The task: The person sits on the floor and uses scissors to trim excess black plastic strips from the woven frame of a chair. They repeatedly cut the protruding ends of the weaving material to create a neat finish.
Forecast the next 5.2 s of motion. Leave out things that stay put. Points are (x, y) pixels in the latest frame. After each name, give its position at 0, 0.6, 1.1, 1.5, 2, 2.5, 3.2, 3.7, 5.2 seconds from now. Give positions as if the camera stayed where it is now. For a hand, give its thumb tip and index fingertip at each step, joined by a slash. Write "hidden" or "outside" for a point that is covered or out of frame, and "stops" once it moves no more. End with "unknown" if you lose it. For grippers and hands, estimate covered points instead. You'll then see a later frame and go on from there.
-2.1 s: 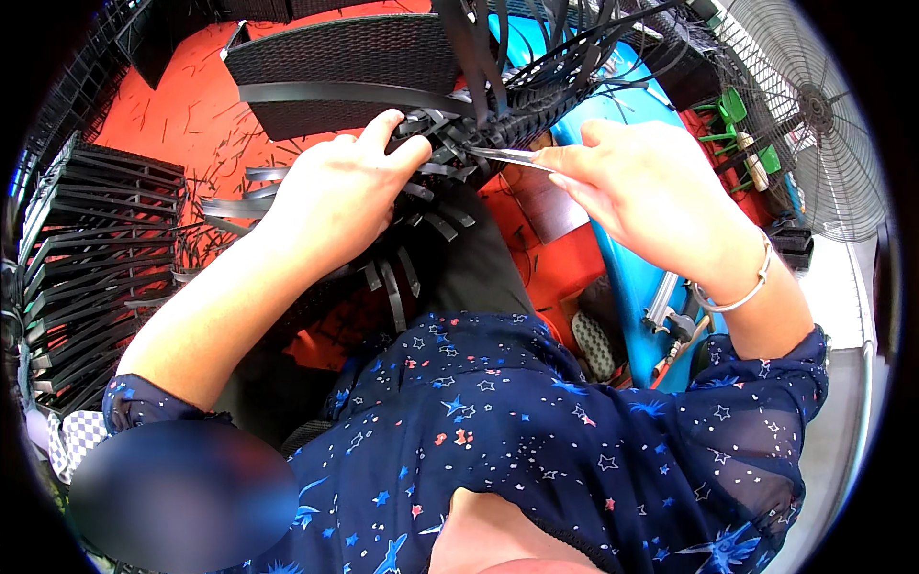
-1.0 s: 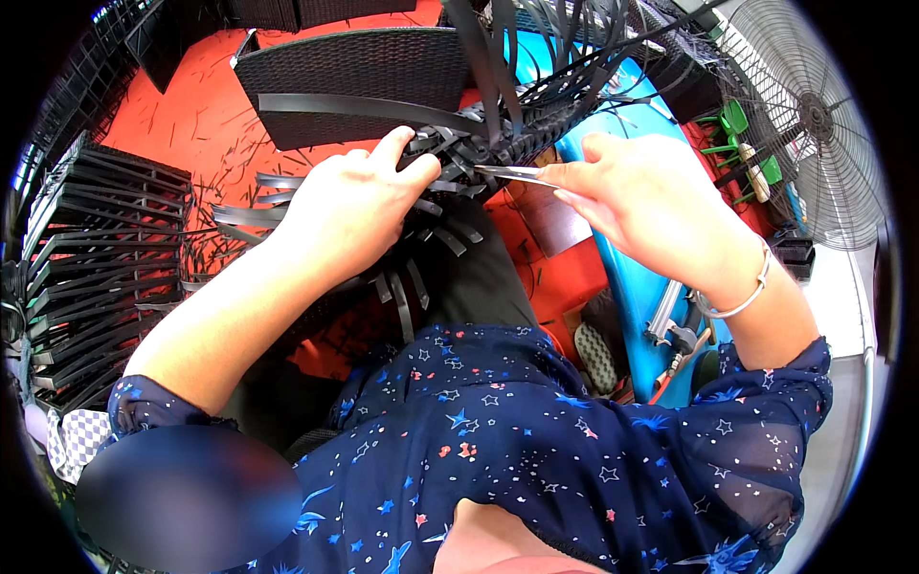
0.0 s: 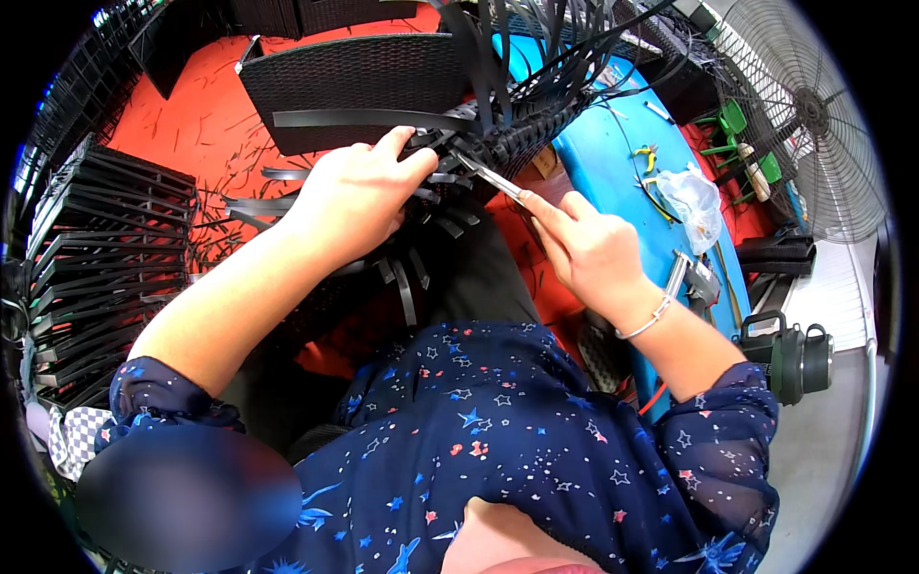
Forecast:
metal scissors: (500, 182) (493, 194) (474, 194) (496, 213) (720, 103) (541, 190) (483, 177) (511, 159) (525, 143)
black woven chair panel with loose strips: (428, 187) (423, 190) (417, 192) (413, 187) (414, 181) (424, 172) (390, 175) (408, 189) (417, 199)
left hand: (383, 214)/(417, 162) (379, 221)/(431, 153) (373, 217)/(435, 150) (364, 212)/(430, 147) (370, 213)/(422, 151) (356, 208)/(407, 123) (404, 148)/(411, 121) (418, 167)/(425, 149) (436, 171)/(450, 153)
right hand: (541, 227)/(525, 198) (525, 237)/(507, 206) (486, 235)/(482, 205) (502, 248)/(504, 217) (678, 139)/(709, 107) (551, 231)/(549, 197) (515, 218)/(500, 187) (554, 185)/(540, 169) (558, 152)/(544, 144)

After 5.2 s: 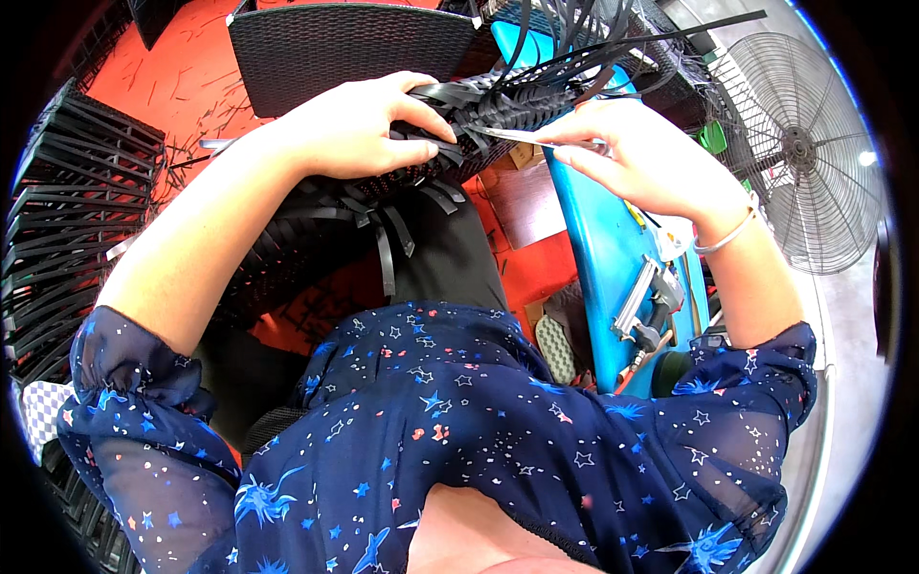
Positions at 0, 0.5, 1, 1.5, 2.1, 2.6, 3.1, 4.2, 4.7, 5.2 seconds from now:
metal scissors: (526, 136) (522, 133) (500, 156) (491, 148) (461, 165) (451, 137) (641, 151) (540, 134) stops
black woven chair panel with loose strips: (395, 179) (399, 184) (401, 172) (410, 169) (406, 158) (407, 153) (411, 152) (421, 170) (422, 163) (422, 161)
left hand: (421, 151)/(439, 132) (419, 155)/(442, 134) (406, 145)/(433, 127) (418, 152)/(433, 110) (410, 163)/(428, 114) (411, 168)/(426, 117) (418, 164)/(431, 118) (447, 164)/(453, 120) stops
right hand: (561, 153)/(546, 141) (555, 144)/(535, 130) (523, 190)/(510, 167) (522, 183)/(503, 162) (470, 206)/(470, 175) (449, 186)/(458, 152) (605, 173)/(648, 129) (572, 148)/(548, 127) (568, 139)/(549, 124) (568, 141)/(550, 127)

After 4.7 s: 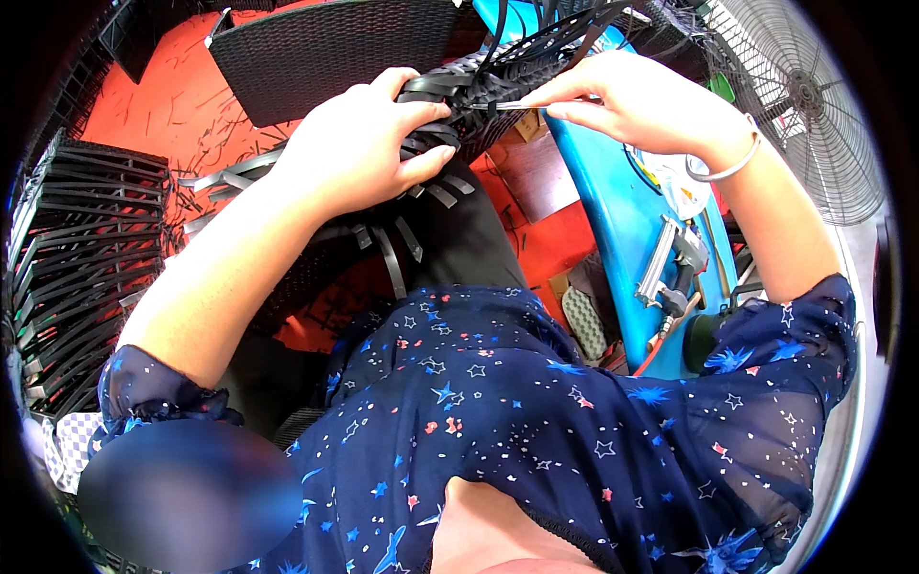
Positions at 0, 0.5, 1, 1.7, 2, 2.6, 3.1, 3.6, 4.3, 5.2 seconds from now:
metal scissors: (518, 105) (519, 105) (502, 109) (501, 106) (502, 117) (491, 141) (451, 152) (554, 66) (509, 141) (541, 154)
black woven chair panel with loose strips: (414, 155) (414, 153) (405, 159) (393, 173) (397, 174) (400, 155) (400, 149) (395, 163) (417, 158) (385, 160)
left hand: (439, 152)/(439, 108) (438, 152)/(439, 108) (428, 148)/(436, 110) (439, 158)/(445, 118) (439, 152)/(447, 114) (423, 148)/(433, 105) (408, 162)/(419, 104) (417, 176)/(423, 116) (426, 175)/(426, 119) (324, 166)/(339, 84)
right hand: (554, 110)/(534, 98) (554, 112)/(535, 101) (533, 122)/(519, 103) (533, 109)/(524, 96) (528, 129)/(520, 119) (507, 176)/(493, 144) (460, 189)/(458, 155) (525, 127)/(539, 94) (544, 170)/(519, 143) (535, 205)/(544, 171)

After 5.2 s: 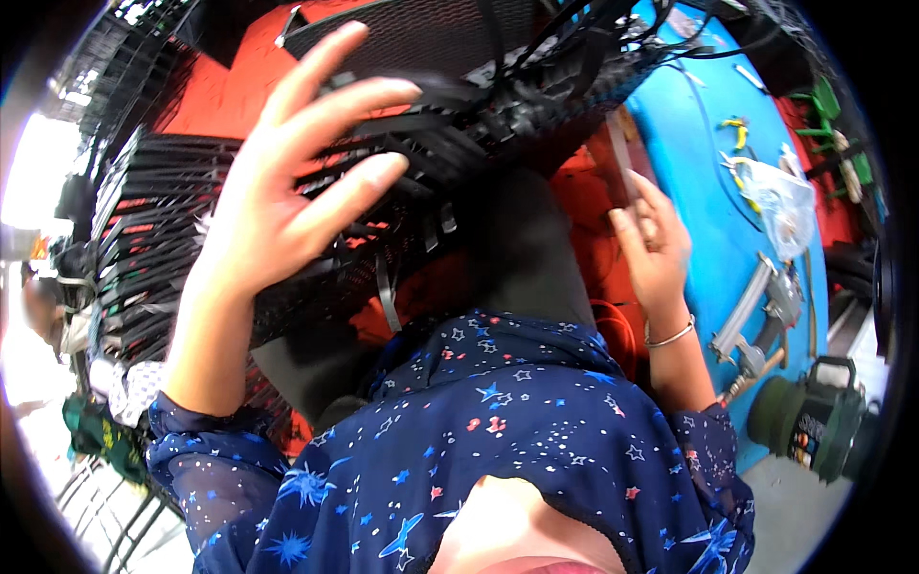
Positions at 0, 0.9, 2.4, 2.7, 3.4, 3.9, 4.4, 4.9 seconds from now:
metal scissors: (622, 158) (663, 72) (596, 117) (599, 100) (590, 103) (584, 109) (436, 139) (415, 179)
black woven chair panel with loose strips: (438, 165) (404, 184) (345, 209) (339, 209) (327, 192) (349, 174) (371, 164) (366, 171)
left hand: (377, 171)/(388, 92) (275, 293)/(223, 248) (215, 297)/(186, 267) (229, 277)/(195, 245) (230, 281)/(192, 254) (222, 289)/(188, 267) (212, 287)/(179, 263) (213, 291)/(178, 267)
right hand: (615, 213)/(625, 177) (681, 50)/(665, 40) (599, 98)/(586, 88) (601, 86)/(592, 72) (601, 80)/(595, 70) (598, 81)/(587, 72) (429, 185)/(407, 188) (417, 195)/(409, 223)

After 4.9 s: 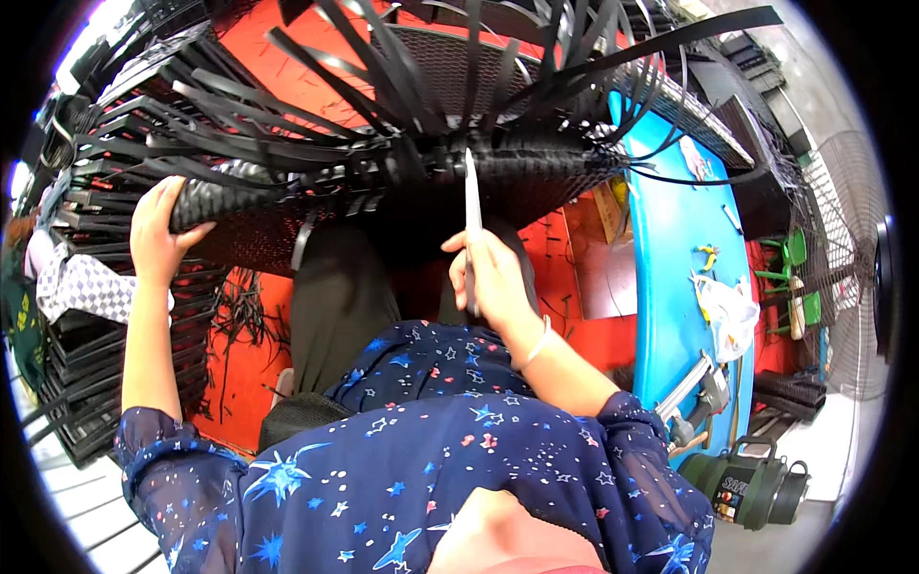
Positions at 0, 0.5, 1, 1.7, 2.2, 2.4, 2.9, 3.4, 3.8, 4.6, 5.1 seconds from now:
metal scissors: (472, 222) (518, 243) (589, 242) (539, 167) (526, 170) (522, 164) (589, 221) (562, 178) (566, 185) (560, 178) (539, 146)
black woven chair panel with loose strips: (402, 187) (363, 195) (381, 185) (427, 202) (449, 198) (430, 199) (406, 192) (425, 197) (430, 201) (403, 201) (387, 179)
left hand: (200, 225)/(180, 179) (228, 211)/(200, 167) (262, 196)/(234, 149) (361, 288)/(384, 260) (453, 185)/(464, 164) (437, 187)/(446, 159) (456, 179)/(464, 146) (475, 188)/(487, 156) (486, 191)/(502, 161) (482, 184)/(503, 154) (482, 148)/(494, 120)
right hand: (470, 237)/(446, 256) (498, 264)/(500, 280) (564, 255)/(553, 250) (535, 195)/(536, 165) (527, 198)/(525, 164) (528, 196)/(526, 161) (614, 269)/(618, 246) (622, 211)/(595, 186) (621, 210)/(605, 186) (607, 198)/(597, 176) (571, 173)/(565, 157)

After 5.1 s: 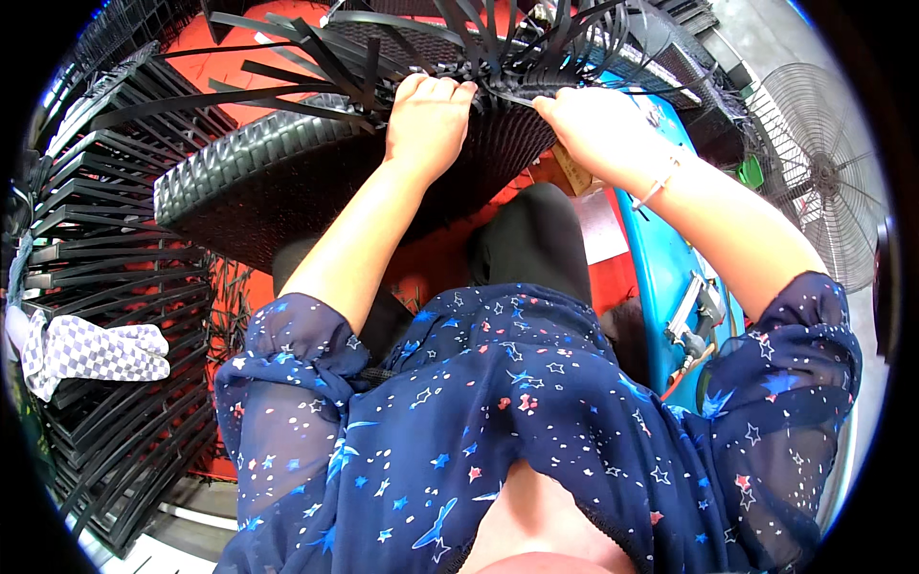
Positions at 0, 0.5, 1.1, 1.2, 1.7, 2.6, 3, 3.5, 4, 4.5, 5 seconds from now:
metal scissors: (520, 100) (520, 90) (536, 103) (535, 103) (535, 104) (521, 87) (510, 99) (522, 99) (511, 120) (484, 135) (493, 143)
black woven chair panel with loose strips: (370, 161) (363, 160) (376, 161) (375, 162) (377, 161) (375, 156) (357, 160) (362, 160) (389, 146) (395, 145) (398, 151)
left hand: (461, 113)/(469, 84) (454, 110)/(460, 81) (468, 121)/(475, 91) (469, 122)/(475, 92) (485, 122)/(471, 93) (470, 119)/(463, 88) (465, 117)/(457, 89) (471, 121)/(463, 94) (455, 120)/(450, 91) (432, 135)/(442, 95) (435, 143)/(442, 109)
right hand: (556, 121)/(547, 108) (550, 101)/(551, 98) (573, 115)/(561, 100) (573, 116)/(561, 101) (571, 119)/(562, 105) (557, 88)/(555, 87) (556, 125)/(558, 126) (558, 108)/(561, 106) (530, 158)/(523, 133) (500, 177)/(493, 146) (517, 185)/(503, 157)

